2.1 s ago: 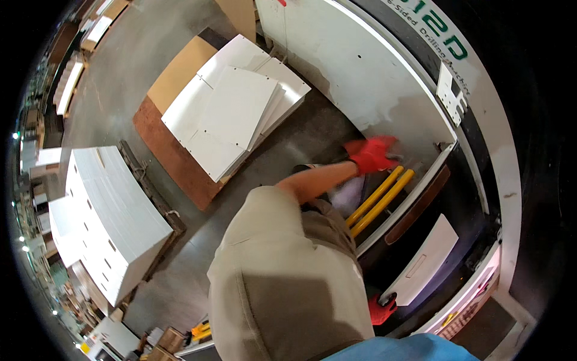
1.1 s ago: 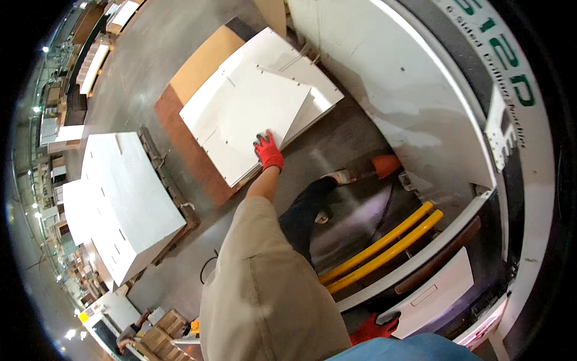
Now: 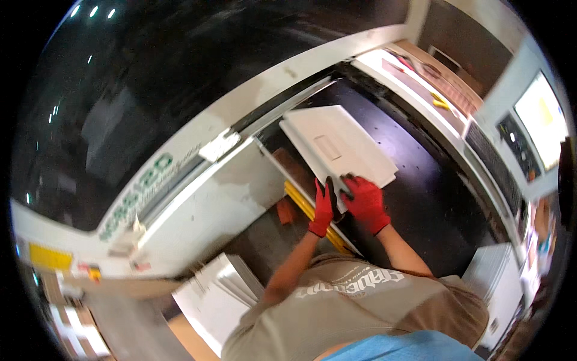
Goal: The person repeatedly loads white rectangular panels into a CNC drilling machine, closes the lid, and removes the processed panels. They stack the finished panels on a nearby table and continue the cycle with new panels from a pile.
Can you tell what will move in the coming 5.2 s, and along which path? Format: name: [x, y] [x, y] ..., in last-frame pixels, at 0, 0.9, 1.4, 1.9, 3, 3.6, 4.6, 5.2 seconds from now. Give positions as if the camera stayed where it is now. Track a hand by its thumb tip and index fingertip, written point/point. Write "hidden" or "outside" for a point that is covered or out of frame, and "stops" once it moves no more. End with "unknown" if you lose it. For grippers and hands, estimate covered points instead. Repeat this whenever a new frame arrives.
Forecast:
white panel with rectangular cutout: [338, 149] [350, 112] [341, 94] stops
left hand: [332, 187]/[319, 175] [335, 134]/[311, 121] [328, 105]/[308, 89] [331, 104]/[310, 87] [340, 105]/[322, 97] [339, 108]/[320, 92] [338, 108]/[319, 93] [349, 145]/[340, 128]
right hand: [345, 195]/[346, 177] [344, 160]/[356, 137] [338, 124]/[357, 107] [333, 121]/[354, 105] [343, 117]/[363, 112] [337, 114]/[358, 112] [338, 115]/[356, 112] [339, 116]/[355, 116]

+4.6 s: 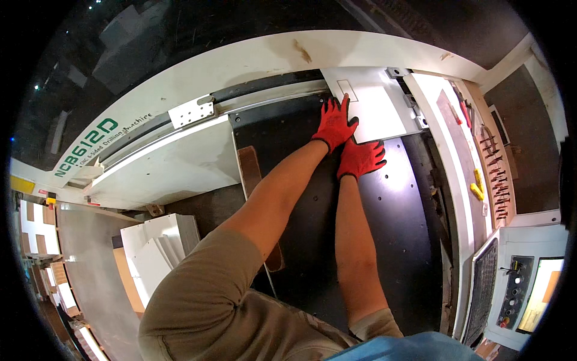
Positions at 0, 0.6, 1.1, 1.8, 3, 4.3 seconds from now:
white panel with rectangular cutout: [371, 104] [370, 102] [353, 70] hidden hidden hidden
bunch of white drilled panels: [153, 264] [153, 264] [153, 264] [153, 264] [153, 264] [166, 248]
left hand: [357, 122]/[344, 93] [342, 182]/[343, 153] [267, 259]/[269, 232] [224, 329]/[230, 331] [199, 324]/[209, 320] [181, 281]/[184, 274]
right hand: [353, 132]/[378, 140] [355, 131]/[374, 141] [363, 115]/[377, 121] [319, 162]/[336, 150] [191, 227]/[195, 216] [170, 196]/[176, 198]

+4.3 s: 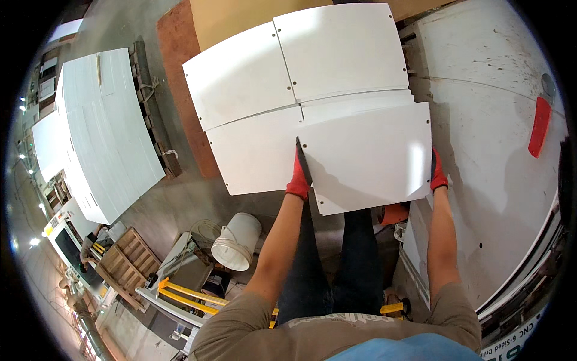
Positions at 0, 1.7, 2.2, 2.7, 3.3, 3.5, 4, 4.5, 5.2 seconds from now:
bunch of white drilled panels: [365, 158] [385, 147] [376, 151] [367, 151] [367, 151] [368, 149] [370, 148] [357, 153] [357, 153]
bunch of white drilled panels: [254, 153] [254, 153] [254, 153] [267, 152] [270, 153] stops
left hand: [293, 142]/[305, 137] [388, 90]/[383, 87] [303, 131]/[292, 115] [224, 151]/[231, 149] [252, 143]/[235, 127] [316, 102]/[316, 87] [306, 108]/[309, 102] [222, 128]/[215, 121] [222, 144]/[230, 140]
right hand: [435, 150]/[426, 146] [400, 184]/[393, 170] [351, 196]/[349, 187] [310, 175]/[301, 168] [351, 203]/[344, 190] [361, 194]/[356, 181] [355, 189]/[351, 178] [344, 199]/[338, 188] [307, 178]/[303, 171]

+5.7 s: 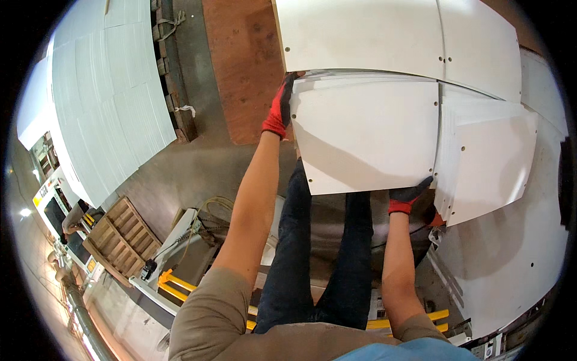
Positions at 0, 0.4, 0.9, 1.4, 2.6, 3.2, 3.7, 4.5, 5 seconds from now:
bunch of white drilled panels: [368, 135] [365, 137] [346, 165] [317, 185] [521, 181] [509, 199] stops
bunch of white drilled panels: hidden hidden [350, 98] [350, 98] [350, 98] [360, 118] [361, 120] [359, 123] [348, 148]
left hand: [285, 84]/[298, 77] [290, 93]/[297, 84] [284, 143]/[281, 131] [247, 164]/[264, 163] [524, 123]/[517, 113] [310, 88]/[300, 85] [303, 110]/[310, 113] [295, 77]/[303, 79] [286, 130]/[291, 133]
right hand: [431, 180]/[420, 162] [429, 182]/[423, 166] [396, 192]/[387, 180] [379, 197]/[368, 187] [506, 222]/[506, 211] [447, 224]/[458, 220] [387, 185]/[375, 174] [397, 164]/[385, 151] [386, 172]/[379, 165]

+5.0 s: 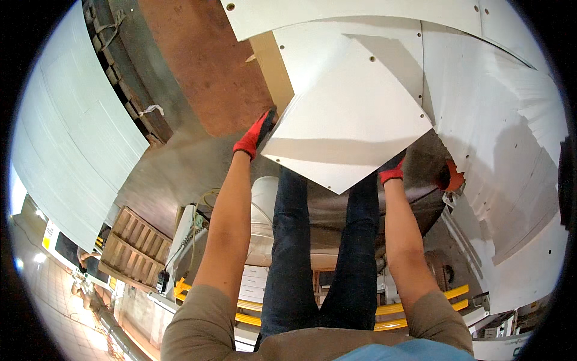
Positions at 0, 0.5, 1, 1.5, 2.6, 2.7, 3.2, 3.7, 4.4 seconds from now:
bunch of white drilled panels: [347, 117] [325, 148] [343, 300] hidden hidden [555, 229] [555, 229] hidden hidden
bunch of white drilled panels: [316, 52] [316, 52] [316, 52] [316, 52] [316, 52] [316, 52] [355, 66] [346, 65] [343, 85]
left hand: [267, 108]/[275, 110] [240, 134]/[252, 125] [196, 274]/[214, 246] unknown
right hand: [395, 139]/[386, 131] [393, 155]/[378, 143] [413, 286]/[421, 251] [527, 296]/[537, 277] [513, 211]/[509, 196] [483, 202]/[476, 189] [306, 131]/[301, 125] [310, 113]/[306, 106] [369, 123]/[352, 114]

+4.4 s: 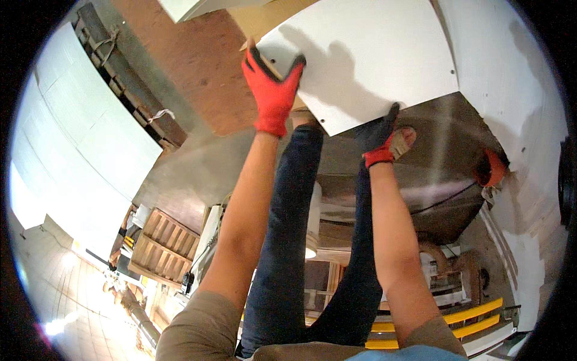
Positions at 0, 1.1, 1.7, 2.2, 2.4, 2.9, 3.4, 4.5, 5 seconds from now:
white panel with rectangular cutout: hidden hidden [465, 338] [465, 338] [465, 338] [465, 338] [465, 338] outside outside
white panel with rectangular groove: hidden hidden hidden hidden hidden hidden hidden outside [451, 354]
bunch of white drilled panels: [361, 63] [329, 194] hidden hidden hidden hidden hidden hidden hidden
left hand: [302, 62]/[261, 46] [247, 233]/[245, 208] unknown
right hand: [398, 108]/[377, 99] [379, 227]/[374, 212] unknown

